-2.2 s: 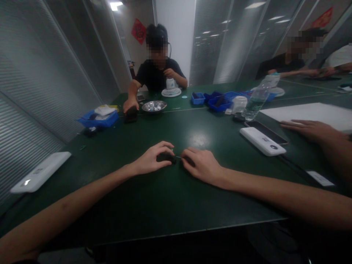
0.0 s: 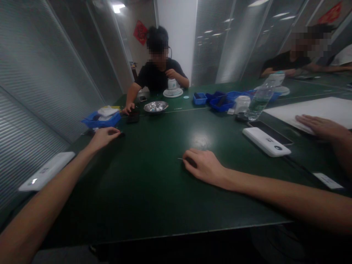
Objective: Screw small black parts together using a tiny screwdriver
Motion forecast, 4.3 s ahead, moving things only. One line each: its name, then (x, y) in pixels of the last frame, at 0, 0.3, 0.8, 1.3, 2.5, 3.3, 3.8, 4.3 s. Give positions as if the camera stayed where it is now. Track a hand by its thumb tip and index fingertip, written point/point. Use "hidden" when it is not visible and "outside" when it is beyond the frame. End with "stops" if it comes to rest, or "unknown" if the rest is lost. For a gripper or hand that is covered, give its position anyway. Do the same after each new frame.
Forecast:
small black plastic part: (121, 135) (121, 135) (122, 134) (122, 135) (174, 165) (175, 166) (174, 165) (173, 162)
left hand: (120, 134)/(120, 133) (119, 134)/(118, 134) (120, 135)/(121, 134) (121, 136)/(121, 135) (173, 166)/(176, 164) (173, 168)/(175, 165) (176, 170)/(178, 165) (170, 163)/(175, 157)
right hand: (186, 163)/(185, 161) (186, 162)/(185, 161) (185, 162)/(185, 161) (186, 162)/(185, 161) (187, 166)/(187, 166) (186, 168)/(186, 168) (183, 169)/(181, 167) (186, 162)/(185, 161)

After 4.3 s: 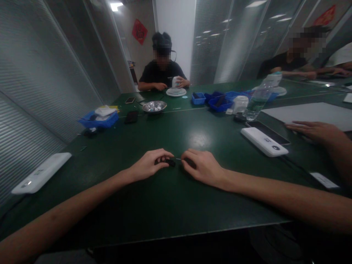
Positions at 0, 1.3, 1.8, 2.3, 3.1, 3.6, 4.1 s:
small black plastic part: (171, 163) (113, 133) (113, 133) (113, 133) (113, 133) (113, 133) (118, 137)
left hand: (168, 164)/(173, 158) (104, 139)/(104, 137) (104, 133)/(104, 130) (112, 134)/(109, 131) (113, 136)/(112, 132) unknown

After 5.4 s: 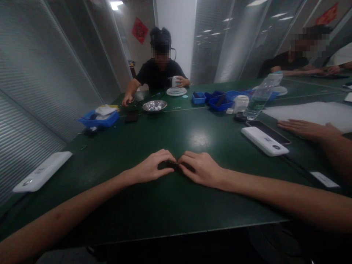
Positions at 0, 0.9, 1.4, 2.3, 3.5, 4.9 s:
small black plastic part: (172, 166) (146, 140) (109, 135) stops
left hand: (174, 172)/(177, 166) (144, 143)/(147, 139) (101, 137)/(105, 132) unknown

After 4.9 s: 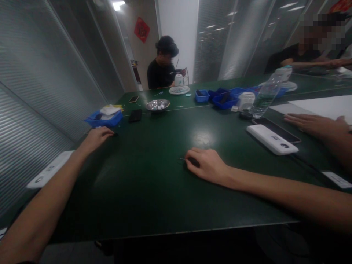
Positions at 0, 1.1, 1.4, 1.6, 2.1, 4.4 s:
small black plastic part: (115, 135) (161, 149) (176, 165) (176, 166) (176, 167) (118, 133)
left hand: (114, 136)/(113, 134) (156, 151)/(156, 151) (174, 170)/(175, 164) (175, 170)/(176, 166) (176, 171)/(176, 167) (110, 135)/(109, 134)
right hand: (188, 162)/(187, 161) (188, 161)/(186, 159) (190, 165)/(189, 165) (190, 167)/(189, 167) (189, 169)/(187, 169) (187, 163)/(186, 162)

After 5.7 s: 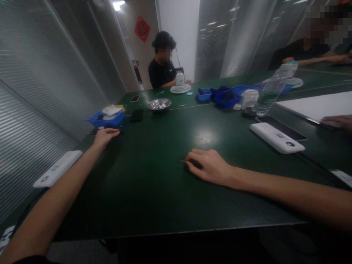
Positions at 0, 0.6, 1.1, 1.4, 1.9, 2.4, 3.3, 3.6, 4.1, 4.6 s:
small black plastic part: (120, 133) (120, 132) (119, 133) (159, 143) (175, 161) stops
left hand: (121, 133)/(118, 131) (116, 136)/(120, 134) (121, 134)/(120, 133) (154, 146)/(155, 146) (175, 165)/(176, 160) (176, 165)/(179, 161) (176, 167)/(178, 163) (177, 169)/(179, 164) (179, 170)/(182, 160) (177, 167)/(183, 161)

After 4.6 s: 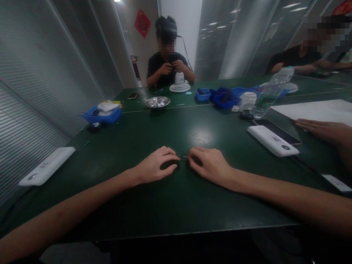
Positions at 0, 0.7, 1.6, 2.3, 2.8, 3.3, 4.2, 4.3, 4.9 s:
small black plastic part: (176, 163) (110, 132) (109, 131) (109, 131) (109, 131) (109, 131) hidden hidden (160, 144)
left hand: (176, 167)/(182, 162) (111, 132)/(111, 132) (107, 131)/(107, 129) (106, 126)/(105, 124) (107, 130)/(104, 128) (110, 129)/(106, 129) (111, 131)/(108, 134) (111, 131)/(108, 133) (156, 145)/(158, 145)

